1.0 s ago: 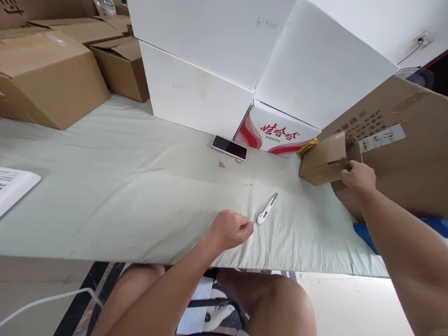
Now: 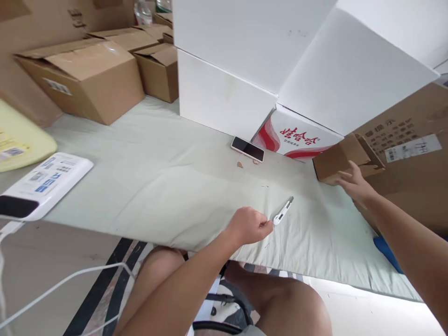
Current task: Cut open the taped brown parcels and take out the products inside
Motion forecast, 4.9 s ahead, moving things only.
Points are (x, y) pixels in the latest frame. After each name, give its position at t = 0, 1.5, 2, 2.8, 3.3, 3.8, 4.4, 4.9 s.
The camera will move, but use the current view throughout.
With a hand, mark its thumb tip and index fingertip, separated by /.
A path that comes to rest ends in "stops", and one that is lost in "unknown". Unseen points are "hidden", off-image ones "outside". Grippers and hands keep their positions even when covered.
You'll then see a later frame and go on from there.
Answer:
taped brown cardboard parcel: (87, 80) (158, 123) (257, 195) (294, 212) (256, 205) (272, 215) (260, 211) (260, 211)
left hand: (268, 224)/(254, 232) (183, 194)/(165, 216) (221, 179)/(219, 184) (237, 195)/(229, 187) (225, 196)/(219, 166) (230, 194)/(228, 182) (229, 191)/(230, 178) (228, 190)/(230, 179)
right hand: (332, 178)/(342, 162) (186, 142)/(187, 122) (307, 218)/(284, 203) (318, 239)/(305, 223) (300, 225)/(294, 216) (278, 218)/(275, 217) (278, 219)/(269, 217) (273, 221)/(268, 219)

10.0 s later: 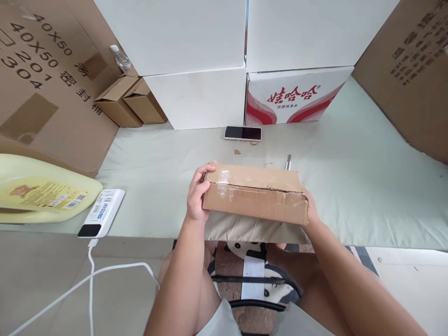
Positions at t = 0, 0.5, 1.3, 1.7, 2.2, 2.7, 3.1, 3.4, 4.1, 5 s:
taped brown cardboard parcel: (255, 192) (253, 190) (263, 193) (266, 191) (262, 197) stops
white utility knife: (288, 163) (288, 163) (415, 190) (326, 207) (294, 204) (311, 204) (311, 204) (309, 205) (321, 204) (323, 205)
left hand: (207, 183)/(212, 172) (208, 182)/(211, 171) (217, 191)/(217, 178) (228, 191)/(225, 180) (228, 195)/(227, 183) stops

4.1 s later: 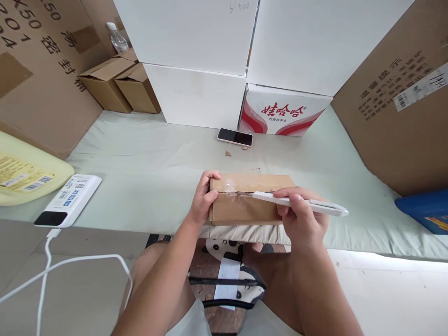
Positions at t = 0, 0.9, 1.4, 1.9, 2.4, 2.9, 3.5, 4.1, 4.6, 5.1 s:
white utility knife: (298, 203) (299, 203) (323, 200) (321, 201) (315, 207) (307, 213) (311, 211) (289, 214) (281, 206) (326, 210)
right hand: (290, 193)/(270, 200) (291, 194)/(273, 201) (333, 186)/(316, 203) (328, 187)/(313, 205) (311, 196)/(291, 208) (296, 202)/(280, 212) (273, 199)/(269, 206) (251, 202)/(247, 206) (248, 191)/(245, 203) (296, 187)/(284, 199)

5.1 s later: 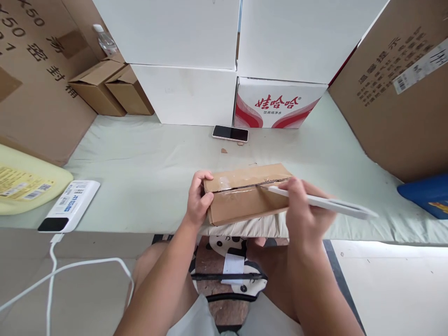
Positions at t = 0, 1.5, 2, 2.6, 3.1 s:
taped brown cardboard parcel: (248, 193) (239, 206) stops
white utility knife: (318, 202) (284, 175) stops
left hand: (212, 192)/(209, 182) (191, 180)/(186, 186) (201, 189)/(205, 198) (194, 185)/(210, 192) (193, 187)/(210, 191)
right hand: (288, 180)/(277, 193) (290, 184)/(282, 192) (297, 185)/(284, 199) (298, 186)/(277, 195) (295, 184)/(274, 195)

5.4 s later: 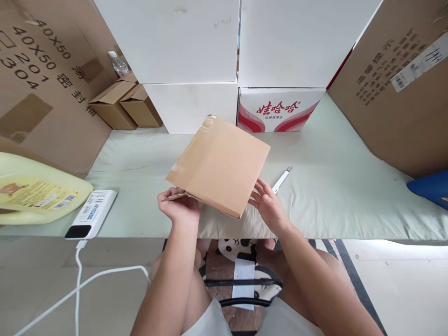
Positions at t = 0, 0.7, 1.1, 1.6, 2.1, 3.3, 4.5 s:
taped brown cardboard parcel: (220, 166) (224, 178) (247, 181) (240, 185) (239, 180) (179, 158) (179, 158)
white Super Meal product box: hidden hidden (248, 181) (244, 183) (243, 179) (258, 186) (261, 179)
right hand: (262, 192)/(251, 177) (287, 182)/(279, 171) (293, 184)/(293, 170) (245, 178)/(233, 175) (242, 180)/(232, 180) (267, 204)/(279, 192) (270, 201)/(281, 179)

